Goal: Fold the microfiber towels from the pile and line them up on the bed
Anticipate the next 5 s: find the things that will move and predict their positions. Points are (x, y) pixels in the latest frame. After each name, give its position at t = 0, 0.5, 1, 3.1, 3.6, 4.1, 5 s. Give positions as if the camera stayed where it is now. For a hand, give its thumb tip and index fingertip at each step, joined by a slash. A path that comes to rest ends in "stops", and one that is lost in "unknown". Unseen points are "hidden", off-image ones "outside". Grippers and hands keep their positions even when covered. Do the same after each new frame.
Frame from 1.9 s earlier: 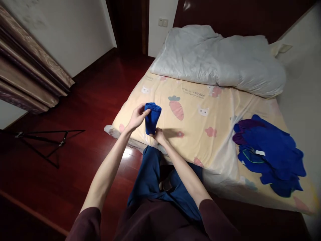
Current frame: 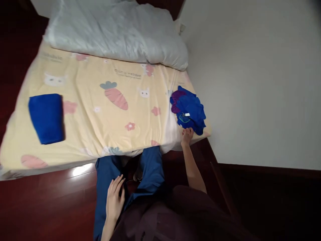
blue microfiber towel with white tag: (191, 108) (194, 107) (243, 94) (162, 128) (161, 167) (164, 186) (136, 131)
right hand: (186, 129)/(190, 126) (198, 116)/(197, 113) (284, 82)/(278, 72) (227, 107)/(228, 107) (229, 160)/(227, 162) (215, 142)/(211, 140) (175, 139)/(173, 140)

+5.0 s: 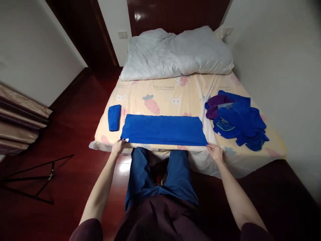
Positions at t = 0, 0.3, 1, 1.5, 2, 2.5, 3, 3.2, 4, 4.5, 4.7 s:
blue microfiber towel with white tag: (164, 130) (164, 131) (159, 129) (160, 124) stops
left hand: (124, 142)/(127, 140) (122, 145)/(124, 145) (129, 116)/(129, 114) (129, 108)/(128, 107) (144, 117)/(140, 112) (145, 128)/(144, 121) (137, 140)/(131, 133) (154, 153)/(150, 143) (165, 143)/(166, 141) stops
right hand: (207, 145)/(205, 146) (211, 148)/(207, 147) (199, 118)/(199, 115) (201, 111)/(201, 112) (174, 119)/(176, 114) (177, 128)/(179, 121) (201, 138)/(204, 133) (201, 139)/(204, 134) (201, 139)/(204, 134) (163, 113)/(163, 111) (163, 114)/(163, 113)

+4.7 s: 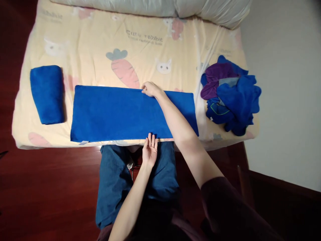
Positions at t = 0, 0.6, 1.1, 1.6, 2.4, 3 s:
blue microfiber towel with white tag: (135, 114) (155, 137) hidden hidden hidden hidden
left hand: (148, 139)/(148, 136) (110, 147)/(113, 152) unknown
right hand: (142, 92)/(142, 90) (170, 32)/(173, 35) unknown

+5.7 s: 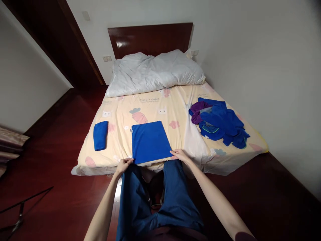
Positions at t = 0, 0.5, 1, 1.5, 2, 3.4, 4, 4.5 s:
left hand: (134, 159)/(133, 162) (131, 127)/(131, 127) (133, 123)/(133, 125) (143, 135)/(140, 129) (143, 137)/(141, 130) (131, 162)/(136, 156) (132, 158)/(131, 155) (132, 159)/(134, 155)
right hand: (168, 152)/(173, 155) (168, 150)/(176, 153) (168, 149)/(175, 153) (153, 132)/(153, 127) (155, 129)/(156, 122) (173, 156)/(168, 150) (169, 150)/(170, 151) (169, 148)/(170, 150)

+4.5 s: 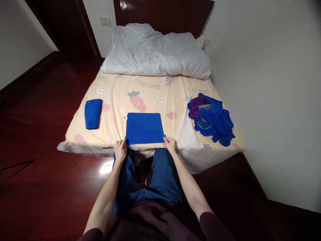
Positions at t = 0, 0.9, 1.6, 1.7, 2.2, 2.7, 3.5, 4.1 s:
right hand: (164, 136)/(164, 139) (160, 144)/(158, 138) (164, 141)/(161, 137) (165, 142)/(162, 137) (166, 143)/(162, 138) (165, 137)/(165, 139) stops

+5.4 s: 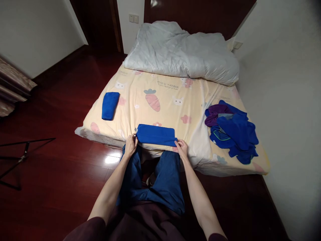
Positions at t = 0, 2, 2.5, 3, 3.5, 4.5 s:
blue microfiber towel with white tag: (156, 135) (156, 138) (155, 138) (155, 139) (157, 140) (104, 108)
left hand: (136, 137)/(136, 134) (137, 136)/(136, 131) (138, 135)/(137, 132) (137, 139)/(131, 139) (139, 135)/(138, 136) (92, 96)/(91, 86)
right hand: (175, 141)/(176, 140) (175, 139)/(175, 141) (174, 139)/(176, 137) (173, 139)/(174, 134) (171, 143)/(167, 138) (113, 125)/(113, 120)

